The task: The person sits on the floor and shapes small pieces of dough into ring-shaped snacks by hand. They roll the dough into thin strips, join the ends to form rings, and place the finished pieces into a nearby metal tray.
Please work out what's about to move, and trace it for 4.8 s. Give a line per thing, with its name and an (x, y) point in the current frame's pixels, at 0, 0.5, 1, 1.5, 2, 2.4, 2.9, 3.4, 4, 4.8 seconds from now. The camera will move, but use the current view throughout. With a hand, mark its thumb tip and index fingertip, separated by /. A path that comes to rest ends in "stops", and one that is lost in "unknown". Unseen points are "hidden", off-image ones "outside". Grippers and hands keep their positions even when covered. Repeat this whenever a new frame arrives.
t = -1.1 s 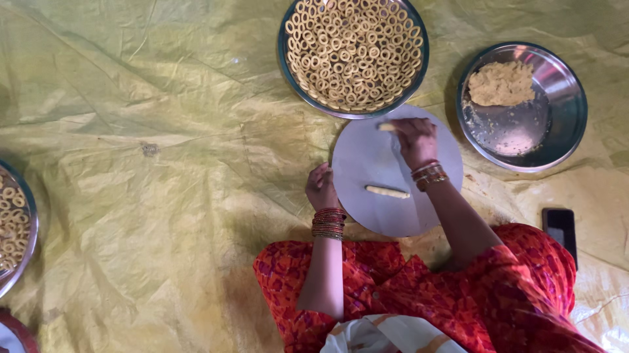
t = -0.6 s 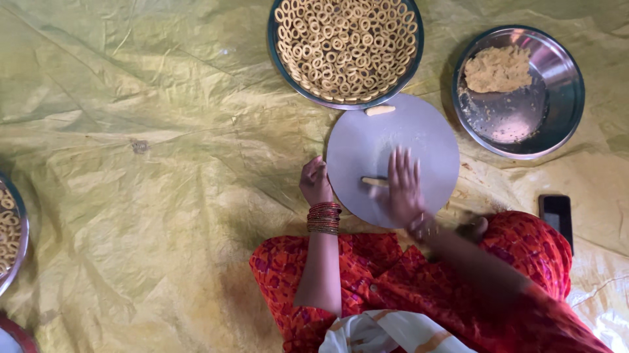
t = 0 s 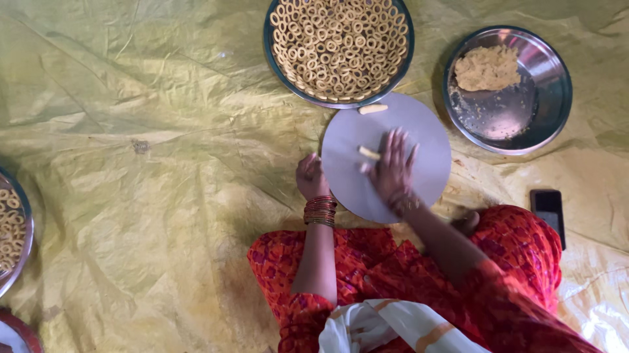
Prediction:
long dough strip: (378, 156) (373, 171) (373, 175) (382, 170) (378, 156) (380, 179) (386, 156) (384, 164) (384, 162) (385, 141)
left hand: (319, 157)/(313, 152) (354, 175)/(354, 165) (351, 184)/(354, 166) (329, 180)/(320, 170) (333, 186)/(327, 173) (333, 177)/(323, 167) (328, 173)/(319, 165) (320, 173)/(313, 164) (313, 170)/(312, 163) (311, 168)/(311, 163)
right hand: (360, 161)/(391, 130) (372, 184)/(399, 156) (370, 188)/(392, 157) (391, 173)/(386, 165) (364, 153)/(388, 122) (366, 208)/(387, 173) (369, 165)/(400, 134) (347, 170)/(365, 134) (343, 166)/(366, 132) (366, 123)/(404, 97)

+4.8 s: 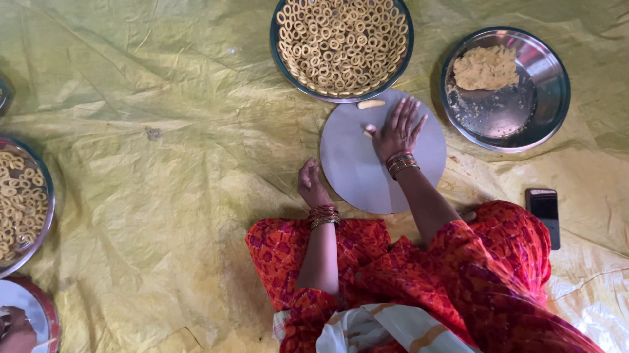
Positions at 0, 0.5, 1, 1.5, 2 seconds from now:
long dough strip: (383, 140) (376, 154) (372, 184) (367, 190) (346, 189)
left hand: (311, 164)/(313, 160) (322, 161)/(320, 156) (336, 167)/(331, 156) (362, 190)/(362, 186) (337, 178)/(339, 172)
right hand: (365, 123)/(403, 99) (360, 163)/(385, 129) (353, 222)/(368, 187) (371, 195)/(372, 189) (380, 189)/(375, 176)

